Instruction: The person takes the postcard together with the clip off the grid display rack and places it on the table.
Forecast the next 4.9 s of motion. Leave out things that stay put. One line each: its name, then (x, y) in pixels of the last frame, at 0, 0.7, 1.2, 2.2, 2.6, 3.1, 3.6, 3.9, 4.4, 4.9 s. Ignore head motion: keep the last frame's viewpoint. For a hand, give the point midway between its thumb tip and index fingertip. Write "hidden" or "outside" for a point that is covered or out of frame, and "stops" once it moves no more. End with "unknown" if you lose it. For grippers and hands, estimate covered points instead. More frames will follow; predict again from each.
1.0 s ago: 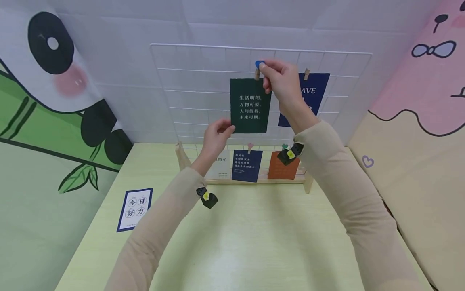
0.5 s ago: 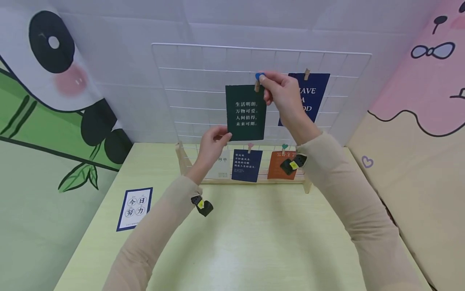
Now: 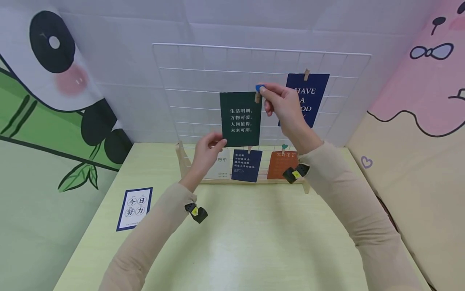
dark green postcard: (240, 119) (235, 128) (230, 137) (222, 154) (220, 159) (211, 166) (198, 172) (191, 176) (182, 184) (173, 193)
wooden clip with blue heart: (258, 93) (263, 109) (266, 121) (274, 141) (276, 147) (282, 154) (289, 163) (295, 166) (307, 170) (319, 175)
left hand: (220, 138) (215, 146) (211, 156) (204, 171) (202, 176) (194, 181) (183, 188) (175, 193) (165, 201) (155, 209)
right hand: (253, 88) (257, 104) (260, 117) (268, 137) (271, 143) (277, 150) (283, 159) (289, 162) (300, 165) (313, 170)

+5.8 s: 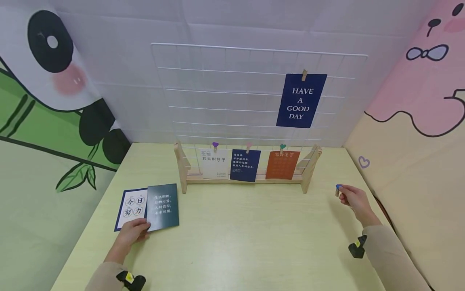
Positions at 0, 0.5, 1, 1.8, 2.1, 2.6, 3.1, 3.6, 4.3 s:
wooden clip with blue heart: (338, 190) (354, 192) (350, 205) (347, 210) stops
left hand: (144, 223) (143, 223) (143, 222) (141, 221) (134, 212) (126, 193) (143, 178) (162, 168) (192, 162)
right hand: (331, 187) (346, 190) (342, 204) (342, 211) (344, 206) (344, 189) (336, 170) (322, 156) (313, 144)

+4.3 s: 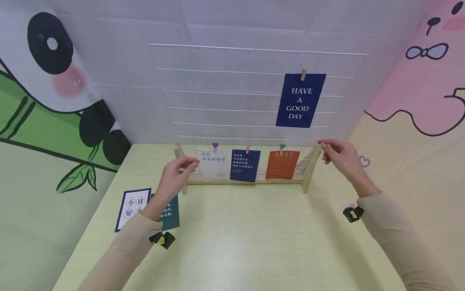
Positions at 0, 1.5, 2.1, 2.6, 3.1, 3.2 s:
left hand: (191, 162) (228, 143) (241, 135) (250, 134) (257, 127) (259, 126)
right hand: (313, 143) (312, 109) (306, 95) (306, 83) (304, 69) (305, 67)

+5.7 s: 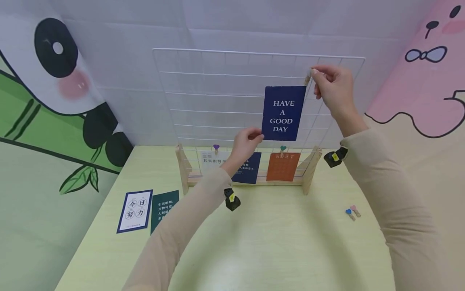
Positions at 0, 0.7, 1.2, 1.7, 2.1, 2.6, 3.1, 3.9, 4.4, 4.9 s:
navy HAVE A GOOD DAY postcard: (283, 113) (264, 118) (250, 130) (239, 140) (234, 148) (232, 156) (228, 165) (221, 177) (216, 187) (210, 195)
wooden clip with white heart: (308, 78) (306, 93) (307, 108) (308, 122) (309, 131) (309, 140) (307, 151) (306, 166) (311, 175) (319, 183)
left hand: (257, 134) (241, 139) (229, 150) (219, 160) (215, 168) (212, 176) (209, 184) (203, 198) (198, 206) (192, 213)
right hand: (303, 71) (301, 88) (303, 103) (303, 117) (304, 127) (303, 137) (302, 146) (300, 163) (303, 171) (312, 178)

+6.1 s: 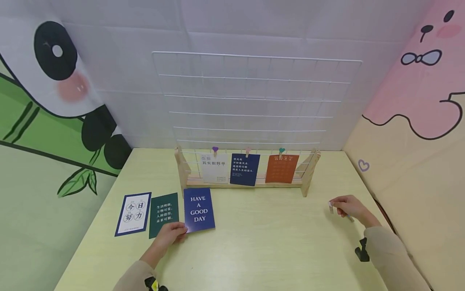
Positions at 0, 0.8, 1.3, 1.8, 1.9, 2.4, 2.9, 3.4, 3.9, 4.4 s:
wooden clip with white heart: (331, 208) (337, 218) stops
left hand: (182, 227) (178, 230) (176, 229) (175, 220) (175, 217) (180, 205) (187, 202) (193, 202) (198, 201) (201, 199)
right hand: (323, 203) (329, 215) (329, 214) (326, 201) (324, 197) (311, 188) (299, 186) (289, 186) (277, 185) (265, 180)

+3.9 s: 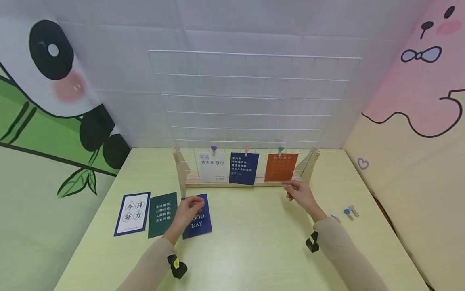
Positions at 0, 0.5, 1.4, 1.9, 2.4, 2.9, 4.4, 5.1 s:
left hand: (197, 200) (200, 199) (201, 188) (199, 181) (195, 175) (195, 171) stops
right hand: (276, 184) (264, 179) (246, 173) (235, 168) (227, 163) (219, 156) (208, 146) (207, 147)

